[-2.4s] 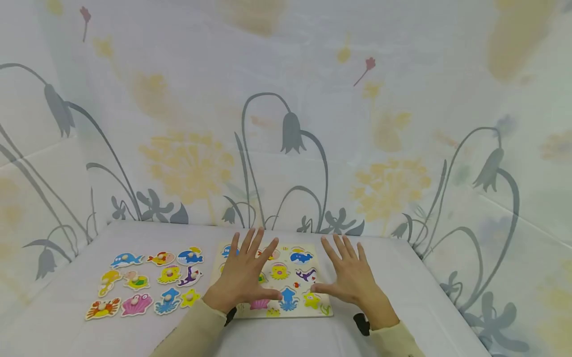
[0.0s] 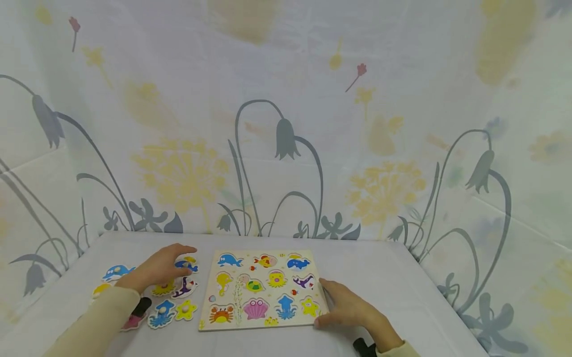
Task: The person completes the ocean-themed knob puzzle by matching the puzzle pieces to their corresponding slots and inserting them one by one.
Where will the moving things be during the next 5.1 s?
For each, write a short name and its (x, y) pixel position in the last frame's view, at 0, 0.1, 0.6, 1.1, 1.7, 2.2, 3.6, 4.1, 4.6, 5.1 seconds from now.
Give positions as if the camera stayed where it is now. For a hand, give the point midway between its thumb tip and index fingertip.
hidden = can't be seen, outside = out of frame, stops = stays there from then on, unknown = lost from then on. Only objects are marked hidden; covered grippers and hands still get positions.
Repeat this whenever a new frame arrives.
dark blue whale puzzle piece: (186, 265) (186, 265) (186, 265) (187, 265) (188, 266) (193, 260) (277, 264) (293, 264) (295, 263) (300, 263)
left hand: (198, 261) (196, 261) (191, 266) (193, 266) (193, 265) (197, 260) (279, 261) (295, 261) (298, 262) (302, 261)

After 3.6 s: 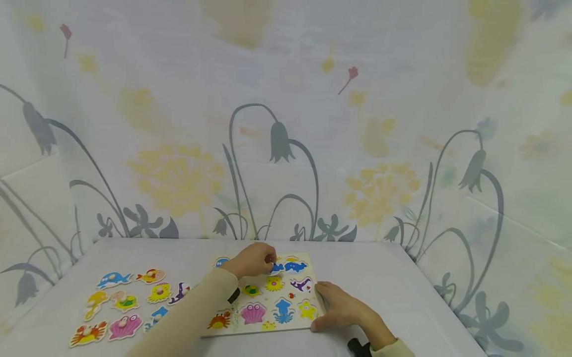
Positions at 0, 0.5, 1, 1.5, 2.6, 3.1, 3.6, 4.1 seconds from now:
dark blue whale puzzle piece: (273, 267) (290, 267) (292, 266) stops
left hand: (276, 264) (292, 264) (295, 265) (299, 264) (299, 264) (300, 265) (295, 268) (248, 273)

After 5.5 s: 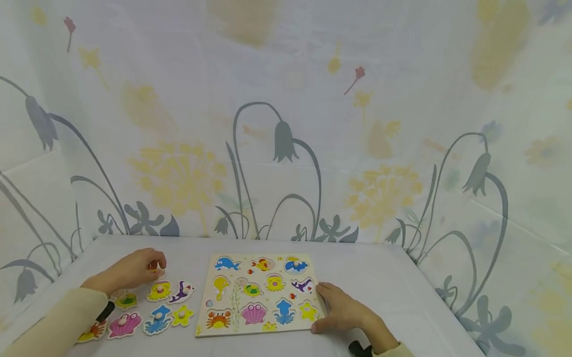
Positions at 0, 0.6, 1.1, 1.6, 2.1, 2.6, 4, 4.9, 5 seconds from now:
red and yellow fish puzzle piece: (154, 272) (153, 273) (155, 272) (177, 267) (223, 263) (248, 266) (264, 264) stops
left hand: (168, 272) (161, 274) (160, 272) (184, 267) (228, 263) (252, 264) (269, 264) stops

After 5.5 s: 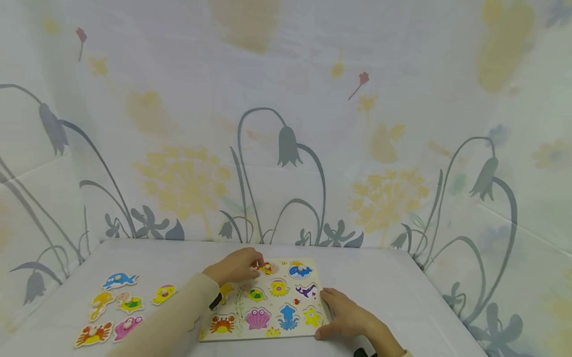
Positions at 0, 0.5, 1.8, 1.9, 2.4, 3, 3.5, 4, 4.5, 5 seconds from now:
light blue dolphin puzzle piece: (121, 281) (121, 281) (121, 281) (121, 281) (121, 281) (121, 279) (123, 278) (140, 275) (164, 273) (190, 274)
left hand: (264, 270) (238, 279) (162, 276) (153, 276) (132, 276) (128, 277) (129, 276) (147, 273) (170, 272) (195, 272)

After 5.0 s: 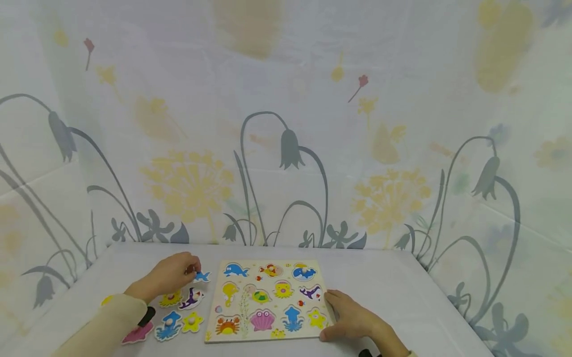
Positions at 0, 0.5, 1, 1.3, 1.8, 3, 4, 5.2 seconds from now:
light blue dolphin puzzle piece: (196, 276) (219, 274) (233, 270) stops
left hand: (200, 274) (222, 271) (235, 269) (239, 266) (239, 267) (240, 268) (224, 279) (199, 296)

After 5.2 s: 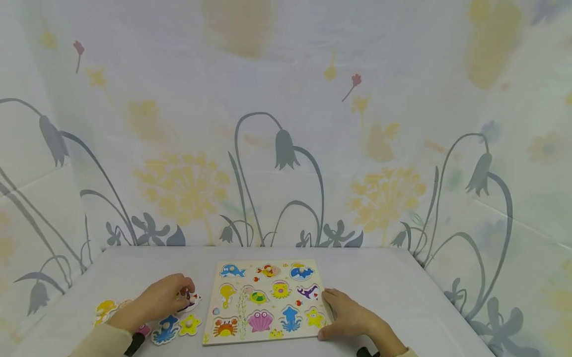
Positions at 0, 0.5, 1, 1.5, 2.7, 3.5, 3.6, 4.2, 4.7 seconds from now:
purple and white whale puzzle piece: (189, 299) (190, 299) (190, 299) (191, 297) (216, 291) (262, 289) (268, 288) (292, 290) (307, 294)
left hand: (196, 298) (199, 300) (200, 299) (200, 300) (224, 290) (269, 288) (274, 288) (299, 289) (309, 293)

